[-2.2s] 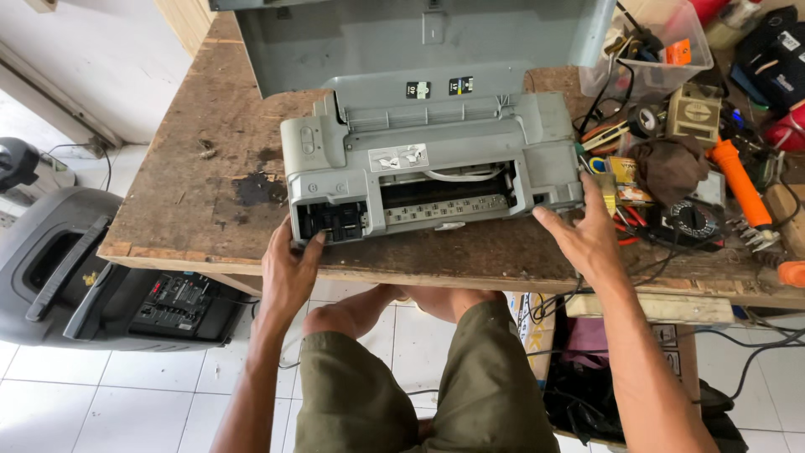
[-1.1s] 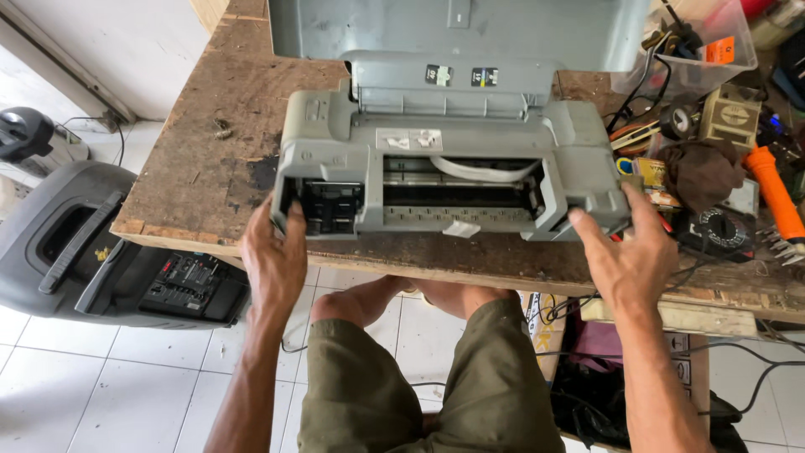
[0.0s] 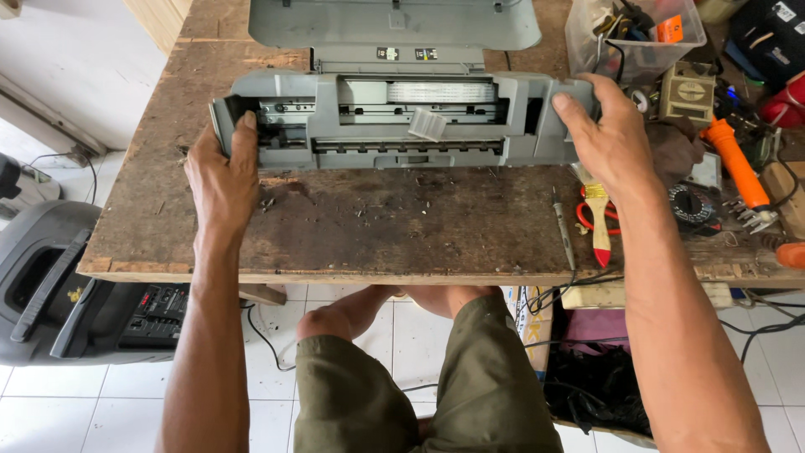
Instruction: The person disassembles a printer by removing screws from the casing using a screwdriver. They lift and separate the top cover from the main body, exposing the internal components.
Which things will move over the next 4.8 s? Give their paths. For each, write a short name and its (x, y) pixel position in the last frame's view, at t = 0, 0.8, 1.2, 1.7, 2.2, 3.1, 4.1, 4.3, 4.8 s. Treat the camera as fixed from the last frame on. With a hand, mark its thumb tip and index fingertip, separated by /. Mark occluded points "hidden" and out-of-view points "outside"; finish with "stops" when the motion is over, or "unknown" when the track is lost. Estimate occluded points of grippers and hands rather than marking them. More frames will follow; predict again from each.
gray printer: (402, 113) (405, 113) (401, 112) (418, 118) (427, 115) (412, 116) (402, 116) (401, 114) (393, 95)
left hand: (244, 116)/(250, 148) (245, 116)/(252, 149) (250, 131)/(252, 165) (249, 158)/(261, 170) (251, 167)/(259, 191) (261, 147)/(257, 142) (255, 149)/(257, 151) (255, 144)/(256, 152) (234, 103)/(233, 135)
right hand: (560, 97)/(577, 77) (560, 111)/(589, 82) (550, 122)/(579, 96) (562, 122)/(564, 99) (569, 121)/(569, 98) (568, 124)/(573, 100) (569, 157)/(568, 123) (576, 149)/(576, 123) (583, 119)/(590, 98)

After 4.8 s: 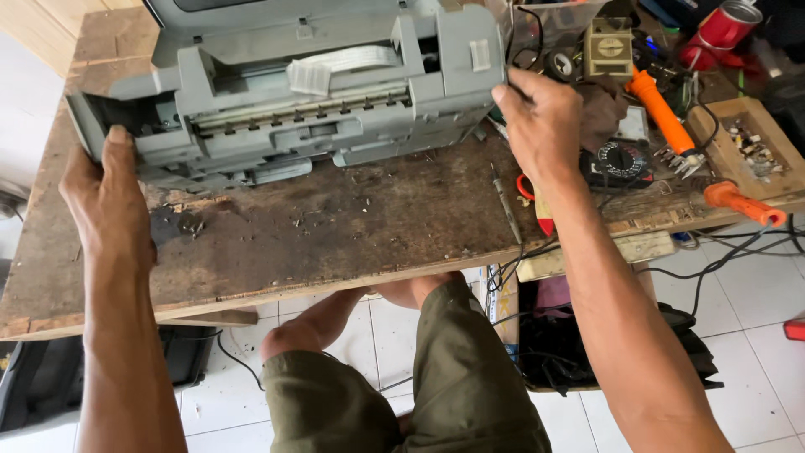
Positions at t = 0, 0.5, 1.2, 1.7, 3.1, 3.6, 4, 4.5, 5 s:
gray printer: (292, 94) (291, 93) (307, 107) (317, 96) hidden hidden hidden (291, 88) (296, 83)
thin dark-handled screwdriver: hidden hidden hidden hidden (532, 126) (480, 125) (490, 125) (482, 148) (484, 149)
wooden paintbrush with red tip: (542, 209) (542, 209) (542, 209) (543, 149) (563, 177) stops
left hand: (116, 128)/(124, 164) (115, 135)/(83, 116) (456, 98)/(418, 24) (449, 69)/(415, 4) unknown
right hand: (494, 91)/(499, 68) (493, 90)/(495, 65) (465, 206)/(469, 186) (538, 176)/(541, 160) (534, 137)/(526, 123) (491, 164)/(485, 130) (508, 174)/(496, 123) (491, 186)/(487, 148) (492, 177)/(487, 147)

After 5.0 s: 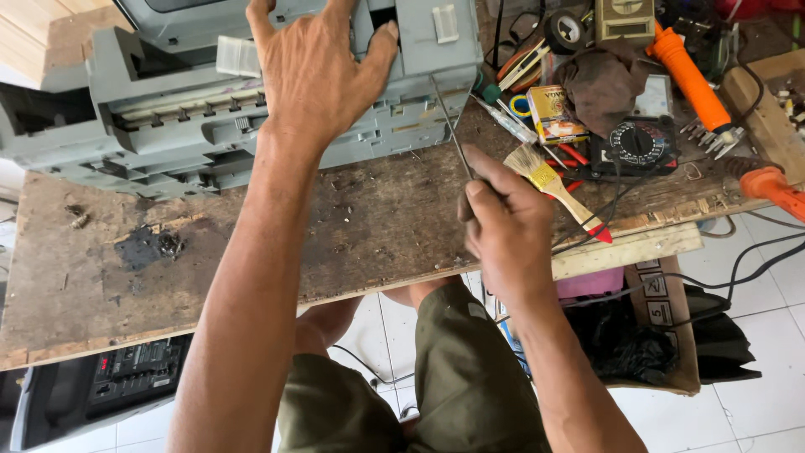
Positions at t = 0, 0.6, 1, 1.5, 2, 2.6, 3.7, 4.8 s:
gray printer: (234, 98) (247, 116) (244, 106) (244, 104) (238, 102) (250, 97) (217, 86) (217, 90)
thin dark-handled screwdriver: (463, 154) (480, 159) (457, 172) (456, 158) (467, 150) (468, 154) (434, 165) (409, 212)
left hand: (387, 28)/outside (386, 37)/(405, 6) (381, 24)/(379, 22) (401, 29)/(384, 6) (383, 45)/outside (415, 39)/(391, 27) (379, 112)/(358, 78) (373, 93)/(359, 71)
right hand: (473, 186)/(466, 150) (505, 210)/(484, 157) (466, 198)/(460, 165) (461, 184)/(463, 161) (481, 187)/(471, 154) (468, 163)/(463, 135) (455, 213)/(437, 170) (424, 239)/(416, 203)

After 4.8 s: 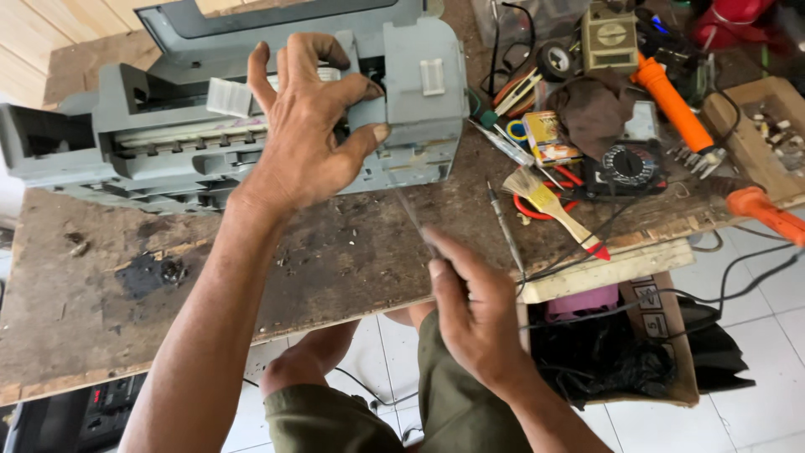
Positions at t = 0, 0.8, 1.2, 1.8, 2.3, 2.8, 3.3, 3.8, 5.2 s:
thin dark-handled screwdriver: (423, 234) (495, 205) hidden hidden hidden hidden hidden hidden hidden
wooden paintbrush with red tip: (558, 213) (558, 213) (558, 213) (538, 213) (506, 216) stops
brown cloth: (594, 111) (594, 111) (594, 111) (594, 111) (594, 111) (611, 86) (594, 92) (473, 124) (473, 124)
small yellow box: (550, 135) (550, 135) (550, 135) (550, 135) (552, 125) (555, 126) (565, 123) (562, 114) (609, 66)
red-handled cutters: (551, 195) (551, 195) (551, 195) (532, 181) (527, 200) stops
left hand: (389, 121)/(372, 98) (379, 132)/(365, 104) (382, 138)/(369, 100) (388, 144)/(377, 109) (385, 152)/(376, 117) (379, 156)/(368, 126) (371, 158)/(364, 123) (374, 157)/(363, 124) (374, 156)/(357, 136)
right hand: (438, 261)/(429, 225) (504, 213)/(504, 185) (459, 200)/(478, 154) (487, 208)/(483, 184) (539, 163)/(551, 119) (545, 158)/(564, 110) (602, 84)/(598, 75) (548, 137)/(576, 99) (574, 103)/(603, 77)

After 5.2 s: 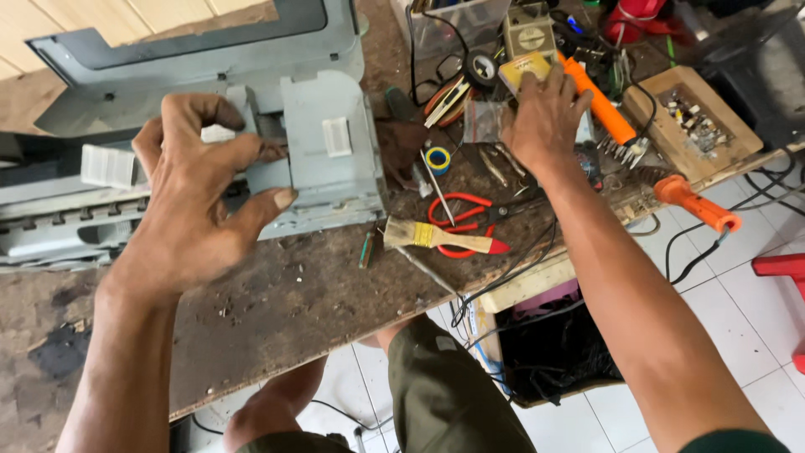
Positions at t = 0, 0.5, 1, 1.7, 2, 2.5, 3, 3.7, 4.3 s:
gray printer: (141, 176) (172, 158) (163, 171) (158, 171) (137, 173) (131, 166) (130, 172) stops
flat metal pry tool: hidden hidden hidden hidden hidden (503, 114) (373, 224) (355, 213) (355, 198)
small yellow box: (528, 73) outside (722, 6) (722, 6) (722, 6) (722, 6) (722, 6) hidden hidden
small clear plastic bag: (485, 122) (485, 122) (485, 122) (462, 141) stops
left hand: (290, 197)/(273, 175) (283, 207)/(264, 184) (290, 201)/(262, 195) (287, 199)/(275, 166) (289, 193)/(286, 162) (306, 170)/(299, 140) (310, 174)/(300, 142) (312, 174)/(304, 143) (319, 177)/(298, 149)
right hand: (503, 110)/(526, 83) (588, 27)/(600, 8) outside (488, 155)/(479, 149) (488, 147)/(490, 150) (519, 139)/(520, 139) (374, 235)/(364, 236) (351, 228)/(342, 216) (352, 199)/(345, 206)

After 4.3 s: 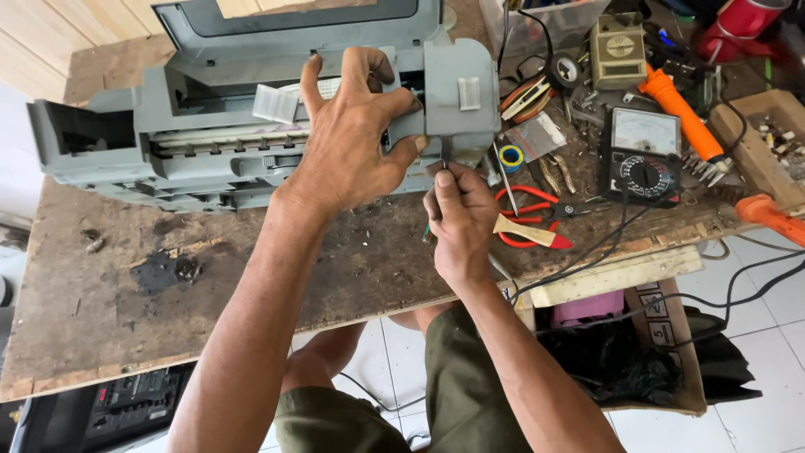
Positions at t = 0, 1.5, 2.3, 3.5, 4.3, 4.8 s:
gray printer: (270, 123) (275, 126) (283, 129) (301, 112) (293, 116) (290, 116)
flat metal pry tool: (445, 174) (441, 183) (440, 192) (493, 213) (457, 208) (451, 212)
left hand: (422, 148)/(408, 120) (421, 159)/(409, 128) (430, 162)/(405, 137) (377, 181)/(361, 145) (405, 170)/(359, 147) (409, 169)/(362, 144)
right hand: (443, 174)/(433, 181) (440, 168)/(440, 180) (433, 189)/(429, 206) (495, 226)/(480, 207) (466, 219)/(461, 201) (449, 215)/(450, 217)

